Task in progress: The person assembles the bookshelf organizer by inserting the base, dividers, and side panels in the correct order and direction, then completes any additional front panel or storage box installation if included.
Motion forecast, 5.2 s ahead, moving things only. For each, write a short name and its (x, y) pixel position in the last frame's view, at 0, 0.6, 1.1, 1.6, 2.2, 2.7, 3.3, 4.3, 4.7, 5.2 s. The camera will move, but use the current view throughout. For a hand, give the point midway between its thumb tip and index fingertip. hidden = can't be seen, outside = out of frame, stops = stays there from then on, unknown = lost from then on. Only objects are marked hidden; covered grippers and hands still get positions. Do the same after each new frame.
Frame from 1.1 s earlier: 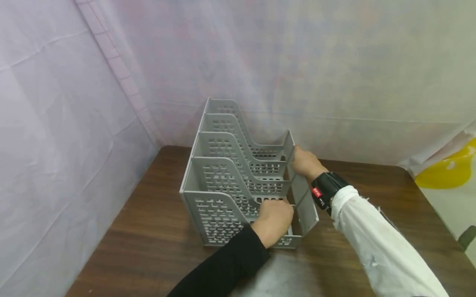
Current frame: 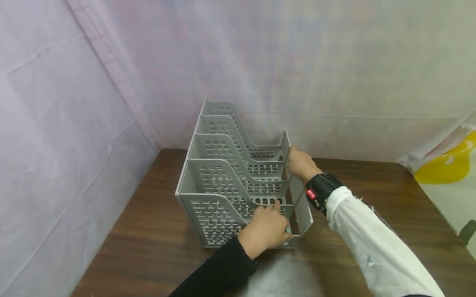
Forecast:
right hand: (291, 154) (290, 154) (289, 154) (290, 153) (290, 150) (290, 152) (287, 151) (284, 157) (283, 157) (281, 155)

